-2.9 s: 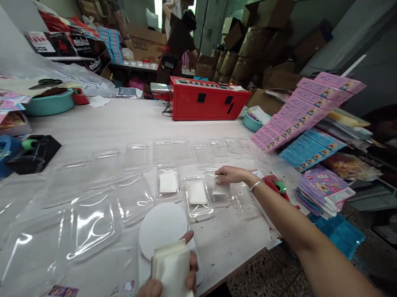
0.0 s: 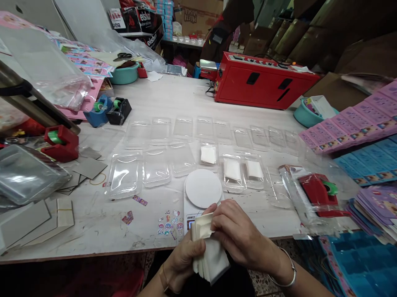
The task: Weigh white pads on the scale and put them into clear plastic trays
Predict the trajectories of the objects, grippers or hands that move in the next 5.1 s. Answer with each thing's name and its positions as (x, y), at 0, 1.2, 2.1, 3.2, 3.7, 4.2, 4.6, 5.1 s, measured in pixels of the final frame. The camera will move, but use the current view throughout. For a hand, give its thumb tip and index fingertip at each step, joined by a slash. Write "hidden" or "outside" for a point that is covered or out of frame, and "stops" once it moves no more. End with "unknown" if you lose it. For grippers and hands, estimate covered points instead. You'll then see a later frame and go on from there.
thick stack of white pads: (209, 247) (196, 211) (130, 259) (210, 272) (211, 271) (206, 258) (191, 240) (196, 213)
thin white pad: hidden hidden hidden hidden hidden hidden (207, 212) (206, 186)
left hand: (202, 241)/(215, 207) (190, 201)/(202, 187) (108, 272)/(147, 209) (211, 271)/(216, 222) (209, 272)/(215, 220) unknown
right hand: (218, 229)/(214, 235) (204, 176)/(206, 179) (275, 224)/(275, 226) (220, 251)/(211, 247) (225, 255)/(214, 251) (224, 247)/(214, 249) (213, 197)/(214, 202) (206, 175)/(208, 179)

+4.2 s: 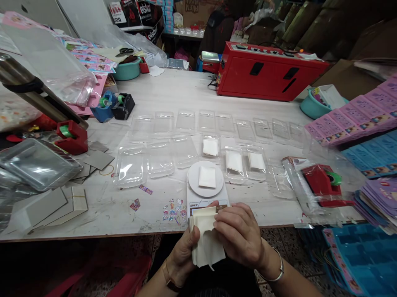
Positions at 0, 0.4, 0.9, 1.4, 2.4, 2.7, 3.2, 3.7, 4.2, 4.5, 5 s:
thick stack of white pads: (207, 237) (193, 224) (198, 199) (178, 210) (144, 256) (167, 239) (195, 205) (197, 199) (198, 199) (182, 209) (208, 229)
thin white pad: hidden (208, 199) (208, 176) hidden hidden hidden hidden hidden (208, 176) (215, 177) (211, 224)
right hand: (224, 228)/(214, 229) (213, 185)/(215, 190) (208, 166)/(210, 170) (227, 164)/(226, 165) (259, 207)/(257, 210) (230, 190)/(226, 189) (210, 167)/(208, 169) (208, 166)/(208, 171) (209, 167)/(209, 171) (222, 168)/(225, 174) (212, 199)/(213, 204)

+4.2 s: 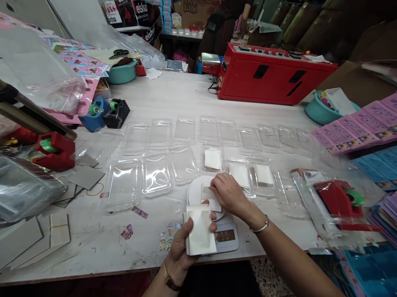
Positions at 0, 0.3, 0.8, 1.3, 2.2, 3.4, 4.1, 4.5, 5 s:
thick stack of white pads: (200, 231) (181, 252) (215, 277) outside outside (188, 271) (200, 229) (199, 237) (167, 183)
small stack of white pads: (211, 199) (211, 199) (211, 199) (211, 199) (211, 199) (211, 199) (213, 201) (212, 199) (188, 162)
thin white pad: (212, 196) (220, 204) (218, 276) outside hidden hidden hidden hidden hidden
left hand: (191, 220)/(206, 200) (169, 249)/(194, 212) (194, 250)/(220, 245) outside outside (178, 270)/(210, 226) (195, 227)/(210, 201) (193, 240)/(209, 201) (162, 179)/(175, 166)
right hand: (212, 185)/(212, 190) (229, 194)/(232, 201) (218, 238)/(220, 244) (221, 295)/(224, 293) (224, 292)/(201, 269) (220, 189)/(217, 183) (207, 195)/(209, 189) (211, 192)/(213, 193) (182, 161)/(181, 161)

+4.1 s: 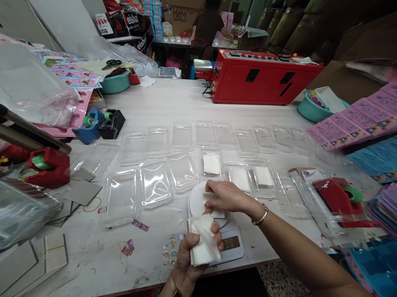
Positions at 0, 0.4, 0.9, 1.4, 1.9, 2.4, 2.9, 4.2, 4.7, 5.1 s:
thick stack of white pads: (203, 240) (204, 248) (167, 194) (176, 189) (218, 254) outside (226, 290) (206, 245) (177, 241) (189, 221)
small stack of white pads: (215, 208) (214, 207) (187, 169) (183, 169) stops
small stack of white pads: hidden hidden hidden hidden hidden hidden hidden (228, 217) (209, 197) (209, 197)
left hand: (199, 239)/(211, 209) (197, 253)/(210, 209) (161, 191)/(174, 175) (173, 183)/(179, 175) (210, 228)/(218, 217) (224, 257)/(234, 267) (220, 245)/(230, 254) (207, 238)/(212, 219) (174, 240)/(195, 210) (187, 219)/(202, 198)
right hand: (208, 202)/(210, 195) (212, 199)/(214, 200) (181, 168)/(180, 168) (183, 163)/(178, 156) (225, 296)/(219, 262) outside outside (238, 211)/(239, 218) (209, 206)/(210, 211) (208, 212)/(206, 210)

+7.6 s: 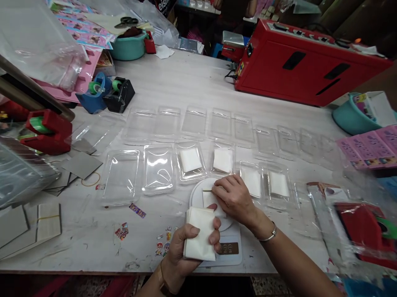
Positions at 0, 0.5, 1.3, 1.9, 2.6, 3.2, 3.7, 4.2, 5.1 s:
thick stack of white pads: (200, 234) (200, 234) (201, 234) (201, 235) (148, 254) outside outside outside (205, 242)
a few white pads: hidden hidden hidden (212, 197) (239, 224) outside outside hidden hidden
left hand: (198, 233)/(214, 204) (198, 233)/(213, 204) (198, 234)/(214, 205) (198, 234)/(214, 206) (138, 263)/(173, 208) outside/(172, 238) outside outside (206, 248)/(221, 215)
right hand: (218, 189)/(214, 193) (217, 189)/(215, 195) (216, 191)/(217, 197) (217, 192)/(216, 197) (255, 216)/(256, 221) outside outside (234, 251)/(232, 248) (215, 199)/(212, 195)

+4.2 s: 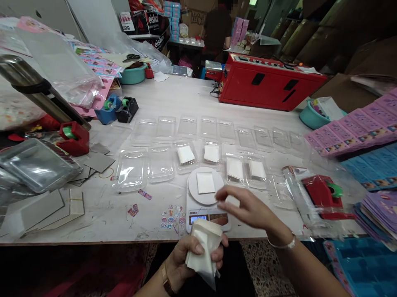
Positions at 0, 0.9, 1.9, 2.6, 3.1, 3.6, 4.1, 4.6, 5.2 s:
thick stack of white pads: (204, 249) (199, 204) (147, 174) (194, 217) (227, 256) (225, 252) (225, 251) (217, 228) (215, 229)
small stack of white pads: (205, 182) (204, 181) (162, 161) stops
left hand: (202, 252)/(223, 231) (199, 205)/(210, 187) (145, 171)/(151, 159) (192, 218)/(204, 200) (235, 263)/(240, 234) (234, 269)/(222, 207) (232, 265)/(223, 206) (217, 211)/(221, 207) (211, 202)/(223, 207)
right hand: (218, 203)/(217, 202) (206, 180)/(203, 177) (158, 159)/(154, 158) (210, 195)/(204, 184) (239, 239)/(235, 240) (237, 239)/(231, 239) (237, 238)/(230, 239) (229, 258)/(226, 238) (222, 233)/(225, 238)

